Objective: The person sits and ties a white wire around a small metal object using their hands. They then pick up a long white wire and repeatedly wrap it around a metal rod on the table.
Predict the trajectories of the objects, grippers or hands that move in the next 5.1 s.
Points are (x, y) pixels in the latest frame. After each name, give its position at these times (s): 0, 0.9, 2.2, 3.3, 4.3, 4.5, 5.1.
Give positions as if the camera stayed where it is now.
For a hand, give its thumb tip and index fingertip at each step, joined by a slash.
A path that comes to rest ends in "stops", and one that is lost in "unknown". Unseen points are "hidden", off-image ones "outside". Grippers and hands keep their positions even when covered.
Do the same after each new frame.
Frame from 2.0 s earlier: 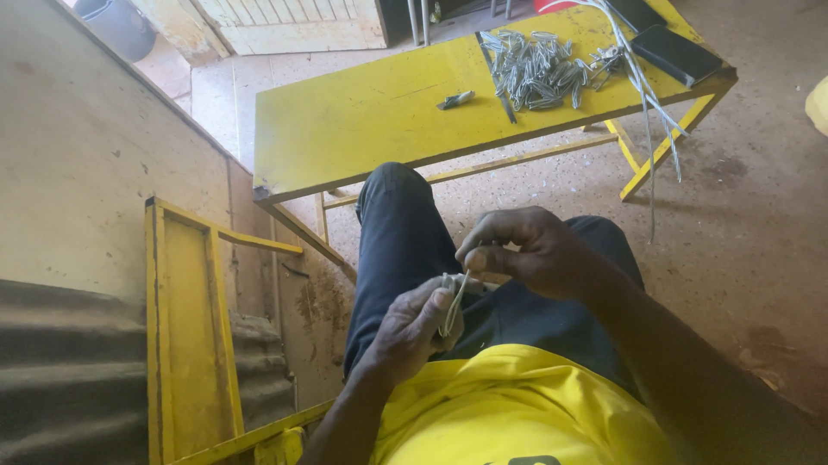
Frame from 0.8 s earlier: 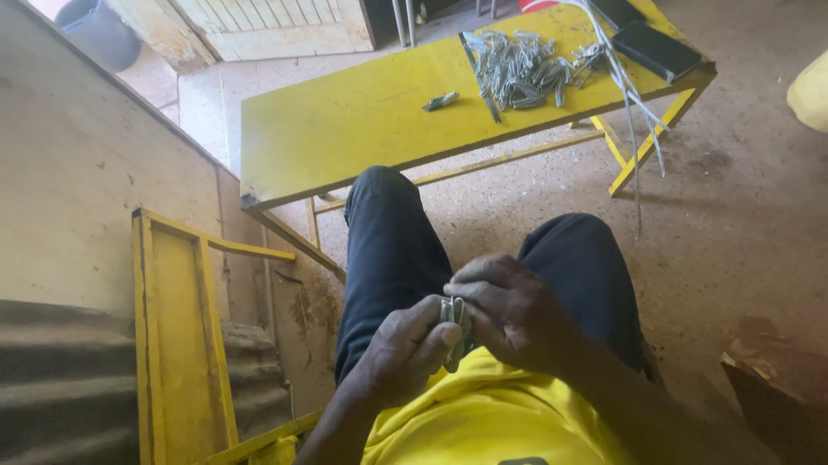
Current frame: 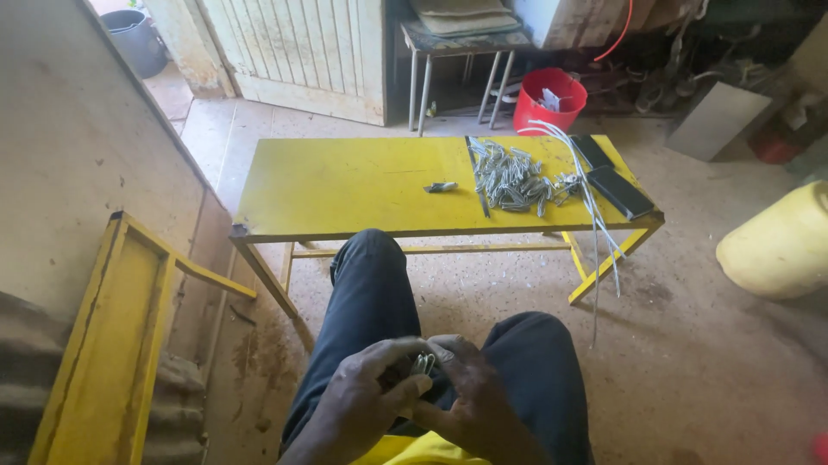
small folded wire bundle: (422, 366) (430, 355) (487, 309) (554, 201) hidden hidden hidden
left hand: (424, 380)/(429, 341) (435, 354)/(438, 352) (467, 310)/(470, 307) (524, 241)/(510, 250) (523, 249)/(506, 265) (522, 248)/(507, 267) (524, 251)/(514, 265)
right hand: (404, 400)/(419, 348) (417, 378)/(413, 356) (477, 315)/(469, 328) (537, 210)/(551, 226) (603, 237)/(608, 249) (613, 226)/(613, 238) (638, 214)/(627, 232)

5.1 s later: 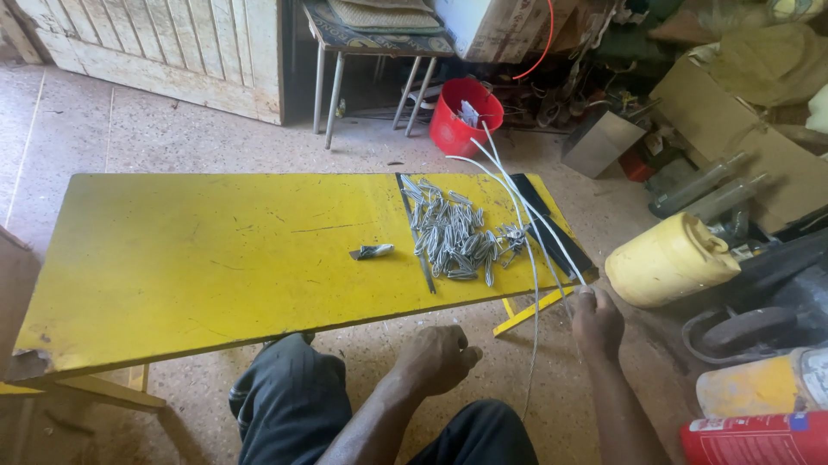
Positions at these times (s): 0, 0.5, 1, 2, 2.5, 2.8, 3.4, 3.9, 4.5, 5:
long twisted metal cable: (528, 207) (526, 225) (531, 226) (542, 223) (531, 252) (474, 357) (500, 401) (466, 442) (518, 369) (509, 367)
left hand: (481, 348)/(468, 361) (482, 350)/(467, 361) (482, 350)/(468, 363) (475, 356)/(466, 353) (448, 278)/(458, 296) (398, 258)/(416, 250) (398, 268)/(394, 259) (370, 262)/(381, 264) (365, 255)/(382, 258) (380, 259)/(388, 262)
right hand: (588, 287)/(575, 303) (558, 311)/(558, 307) (579, 305)/(580, 306) (591, 303)/(596, 304) (617, 377)/(614, 415) outside outside outside outside outside

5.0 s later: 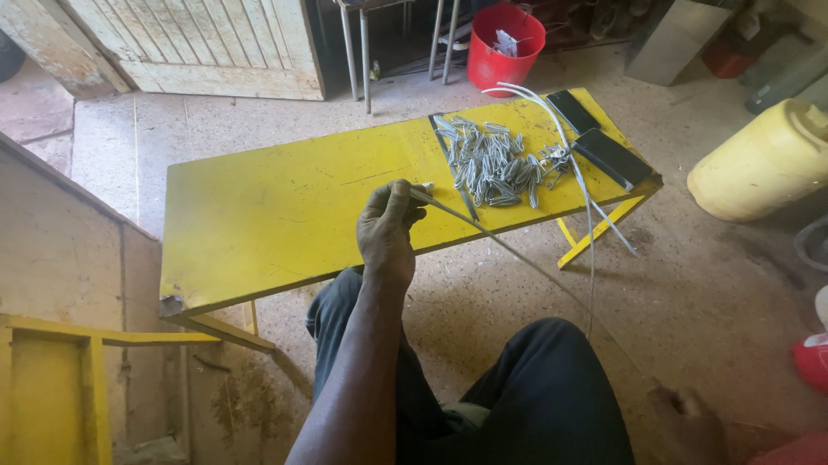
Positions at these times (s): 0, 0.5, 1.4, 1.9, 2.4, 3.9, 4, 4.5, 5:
long twisted metal cable: (550, 278) (542, 302) (514, 314) (536, 268) (487, 321) (482, 275) (448, 272) (461, 265) (467, 245)
thin wavy wire strand: hidden hidden hidden hidden hidden hidden (383, 199) (436, 269) (427, 263)
left hand: (402, 186)/(411, 189) (410, 185)/(424, 184) (364, 191)/(373, 174) (379, 185)/(390, 191) (360, 184)/(395, 184) (425, 201)/(443, 197) (410, 198)/(428, 191) (414, 198)/(429, 182) (408, 207)/(432, 170)
right hand: (650, 375)/(656, 409) (662, 395)/(667, 430) (635, 399)/(657, 397) (639, 379)/(649, 405) (607, 400)/(634, 432) (579, 366)/(580, 371) (556, 402)/(545, 399) (552, 394)/(543, 390) (571, 349)/(566, 354)

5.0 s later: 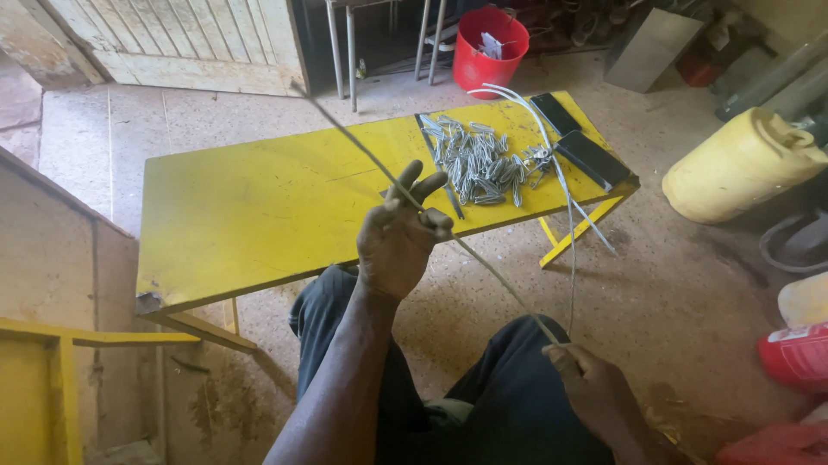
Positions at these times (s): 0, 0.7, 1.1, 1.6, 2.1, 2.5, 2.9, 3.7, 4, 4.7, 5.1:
long twisted metal cable: (455, 240) (441, 257) (460, 240) (462, 241) (478, 242) (448, 222) (490, 198) (448, 246) (449, 272) (490, 272) (486, 261)
thin wavy wire strand: (415, 259) (404, 252) (419, 255) (410, 257) (396, 271) (390, 246) (325, 215) (254, 252) (261, 256) stops
left hand: (398, 201)/(422, 166) (401, 210)/(402, 170) (388, 198)/(390, 163) (383, 184)/(408, 167) (334, 191)/(372, 184) (407, 219)/(429, 217) (339, 203)/(329, 184) (259, 242)/(247, 228) (290, 208)/(303, 216) (356, 181)/(346, 174) (348, 183)/(352, 182)
right hand: (556, 343)/(550, 348) (554, 362)/(543, 369) (577, 348)/(571, 367) (552, 355)/(549, 371) (547, 361)/(539, 366) (513, 328)/(509, 333) (524, 307)/(507, 327) (521, 336)/(515, 329) (551, 383)/(549, 367) (587, 369)/(598, 383) (598, 372)/(594, 393)

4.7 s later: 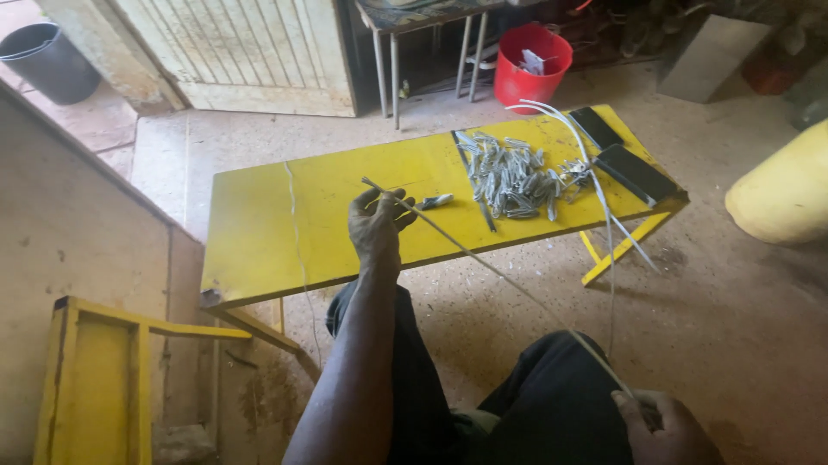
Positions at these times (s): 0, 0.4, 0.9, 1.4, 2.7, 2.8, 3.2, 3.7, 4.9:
long twisted metal cable: (515, 284) (511, 272) (525, 268) (528, 272) (520, 274) (520, 280) (490, 314) (493, 306) (480, 282)
left hand: (387, 194)/(379, 188) (380, 196)/(384, 195) (389, 187)/(397, 188) (411, 202)/(409, 183) (411, 199)/(408, 195) (419, 201)/(414, 200) (424, 198)/(426, 197) (400, 188)/(416, 192) (443, 201)/(454, 206)
right hand: (617, 389)/(630, 405) (629, 393)/(626, 416) (643, 388)/(651, 393) (646, 386)/(654, 401) (629, 392)/(638, 401) (629, 388)/(639, 400) (625, 419)/(635, 449) (611, 394)/(609, 422) (586, 382)/(586, 400)

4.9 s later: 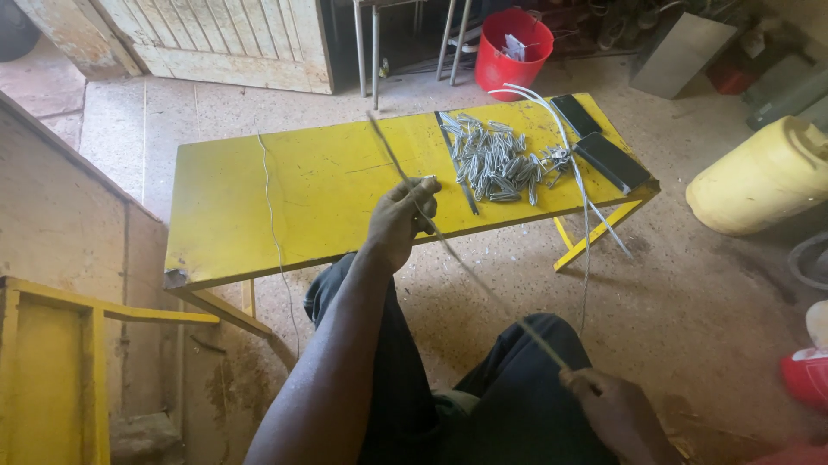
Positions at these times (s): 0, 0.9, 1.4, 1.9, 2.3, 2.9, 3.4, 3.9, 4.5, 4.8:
long twisted metal cable: (466, 267) (459, 238) (440, 220) (455, 249) (464, 248) (540, 219) (577, 177) (528, 220) (462, 277) (496, 293)
thin wavy wire strand: hidden (467, 247) (453, 227) (462, 223) (459, 222) (462, 242) (274, 213) (238, 224) (252, 249) (252, 249)
left hand: (431, 183)/(441, 189) (464, 222)/(461, 226) (470, 225)/(466, 233) (457, 202)/(451, 201) (447, 209)/(470, 211) (422, 192)/(438, 194) (269, 143)/(288, 122) (246, 204)/(243, 195) (365, 161)/(383, 168) (404, 157)/(412, 150)
right hand: (565, 366)/(563, 383) (561, 344)/(557, 351) (545, 338)/(539, 343) (520, 347)/(507, 340) (519, 344)/(517, 332) (564, 317)/(548, 338) (620, 330)/(607, 347) (578, 346)/(575, 363) (561, 399)/(559, 384) (581, 391)/(583, 394)

